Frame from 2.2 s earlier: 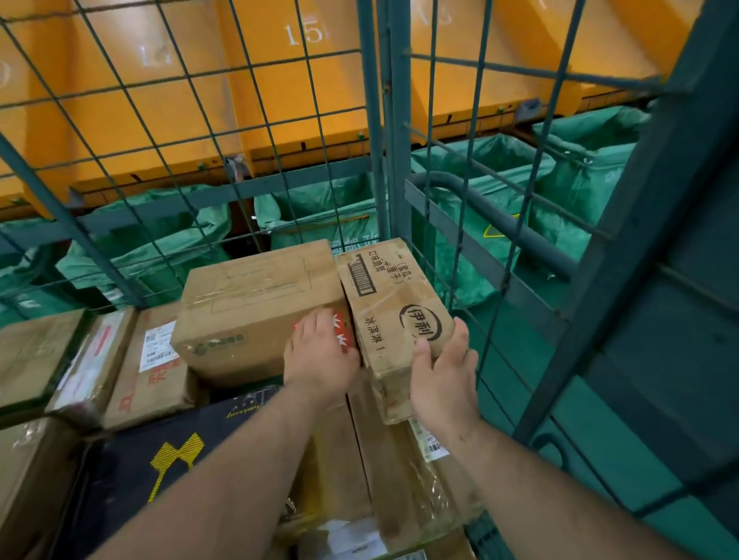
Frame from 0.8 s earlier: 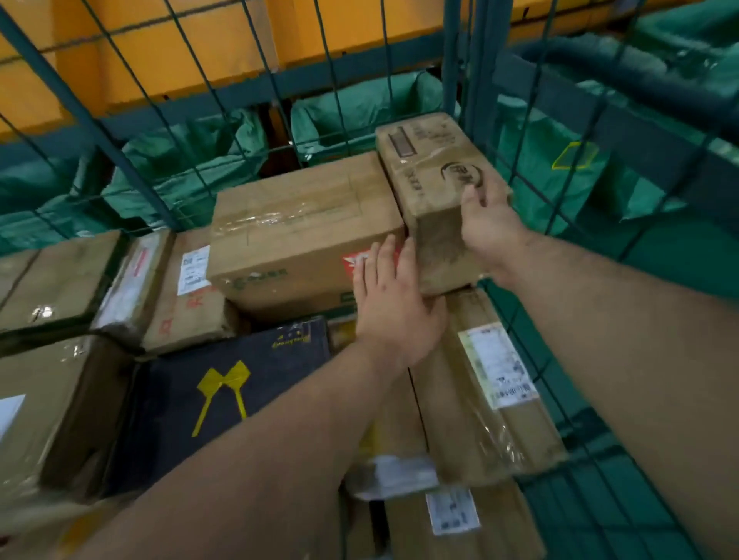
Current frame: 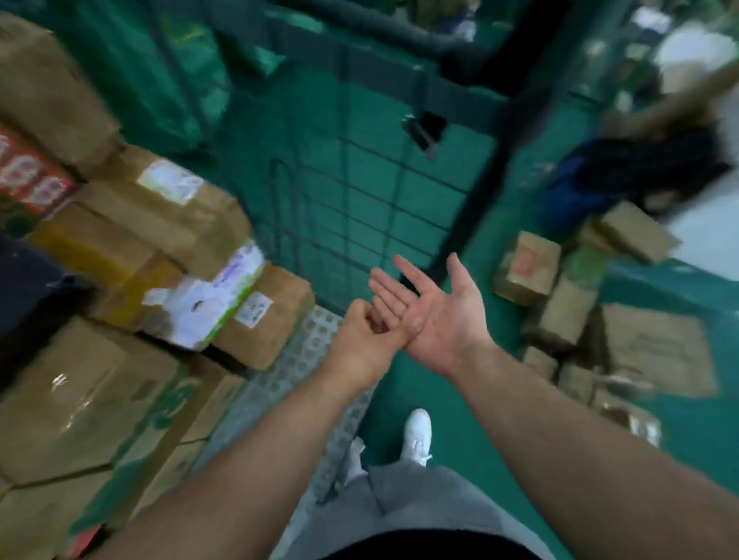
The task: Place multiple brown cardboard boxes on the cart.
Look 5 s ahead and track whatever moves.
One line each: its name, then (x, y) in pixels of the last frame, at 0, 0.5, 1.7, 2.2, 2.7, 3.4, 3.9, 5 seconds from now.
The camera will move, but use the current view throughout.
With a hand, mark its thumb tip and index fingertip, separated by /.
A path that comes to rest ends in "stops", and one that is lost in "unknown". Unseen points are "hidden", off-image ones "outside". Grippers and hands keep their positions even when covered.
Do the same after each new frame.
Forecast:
large HYNAUT box with red stickers: (658, 350) (658, 350) (658, 350) (658, 350) (662, 353) outside outside outside
left hand: (419, 318)/(386, 324) (735, 454)/(725, 469) outside (676, 374)/(676, 379) (645, 373)/(630, 372) outside outside outside
right hand: (448, 254)/(395, 264) outside outside outside (721, 391)/(719, 394) outside outside outside/(548, 544)

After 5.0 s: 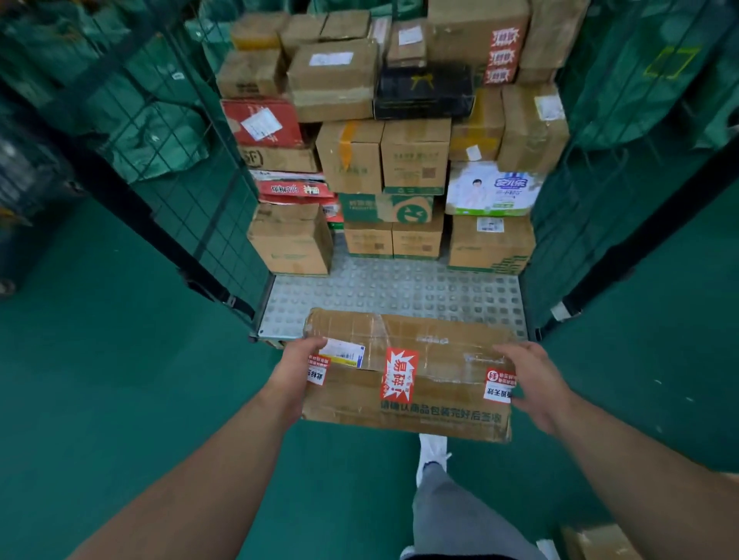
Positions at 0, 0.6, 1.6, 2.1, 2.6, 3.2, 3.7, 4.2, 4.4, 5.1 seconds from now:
large HYNAUT box with red stickers: (410, 375) (378, 262) (362, 250) (361, 254) (367, 254) stops
left hand: (325, 340)/(332, 349) (311, 232)/(320, 239) (324, 224)/(325, 226) (329, 229)/(320, 232) (358, 214)/(358, 219) (456, 279)/(449, 284) outside outside outside outside
right hand: (495, 350)/(502, 349) (424, 218)/(437, 216) (394, 217)/(395, 221) (390, 219)/(400, 223) (403, 198)/(399, 204) (473, 343)/(470, 346) outside outside outside outside

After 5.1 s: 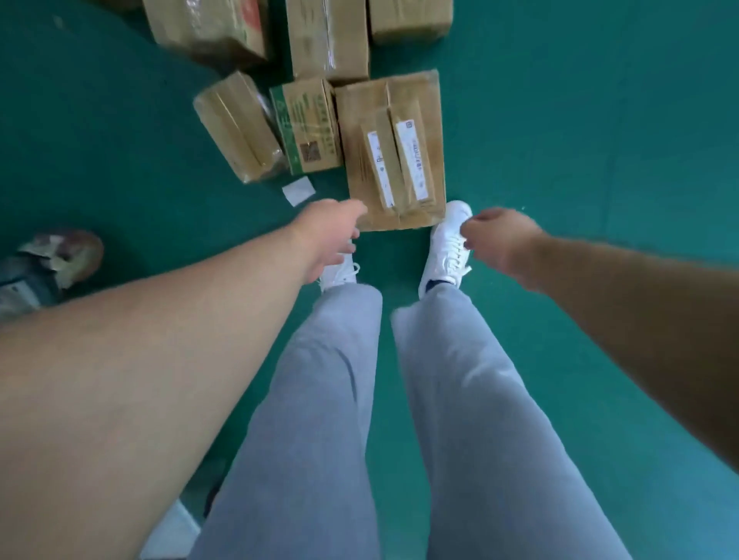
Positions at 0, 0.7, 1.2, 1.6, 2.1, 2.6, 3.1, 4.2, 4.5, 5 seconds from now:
small brown box with white labels: (397, 162) (423, 167) hidden hidden outside outside outside outside outside outside
left hand: (358, 212)/(353, 219) (398, 183)/(385, 186) unknown
right hand: (468, 232)/(461, 240) (427, 170)/(424, 192) unknown

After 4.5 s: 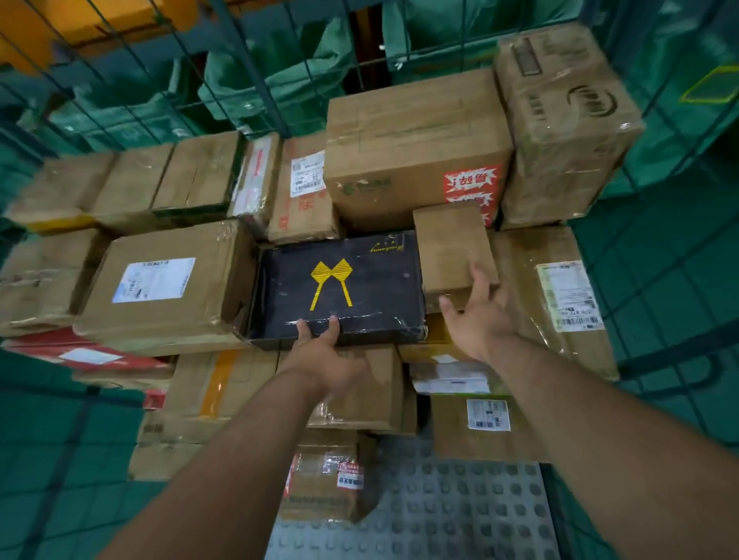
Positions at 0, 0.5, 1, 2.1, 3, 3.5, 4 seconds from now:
left hand: (366, 362)/(333, 315) (432, 462)/(432, 458) outside unknown
right hand: (445, 295)/(477, 259) (510, 492)/(516, 469) outside unknown

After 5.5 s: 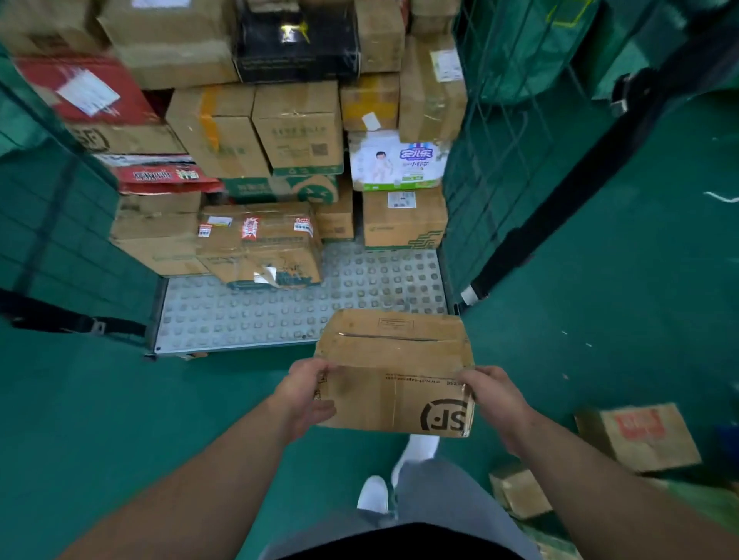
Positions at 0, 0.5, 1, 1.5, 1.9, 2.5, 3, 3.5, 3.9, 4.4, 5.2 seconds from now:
brown SF cardboard box: (395, 372) (381, 297) (376, 279) (373, 278) (369, 274) (361, 277) (351, 283) (350, 276) (348, 269) (346, 264) (342, 263)
left hand: (336, 369)/(337, 369) (327, 276)/(321, 276) (327, 245)/(317, 239) (327, 256)/(322, 253) (331, 247)/(317, 243) (339, 237)/(319, 234) (335, 283)/(334, 293) (322, 275)/(324, 303) (318, 277)/(321, 279) (323, 277)/(322, 295) (348, 251)/(340, 255)
right hand: (455, 374)/(459, 378) (425, 269)/(438, 284) (393, 284)/(393, 299) (388, 303)/(385, 310) (381, 292)/(388, 303) (389, 280)/(393, 287) (376, 290)/(375, 299) (368, 284)/(369, 295) (364, 284)/(364, 294) (364, 283)/(363, 292) (411, 269)/(407, 277)

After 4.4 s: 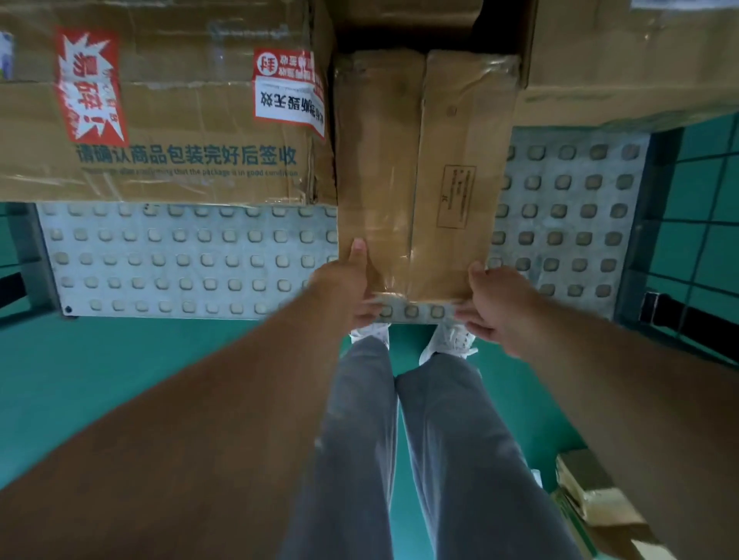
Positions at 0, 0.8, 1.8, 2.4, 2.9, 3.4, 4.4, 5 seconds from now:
small box with green stripe and QR code: hidden hidden (603, 554) (603, 554) (603, 554) outside outside outside
right hand: (472, 269)/(463, 286) outside outside outside outside outside unknown

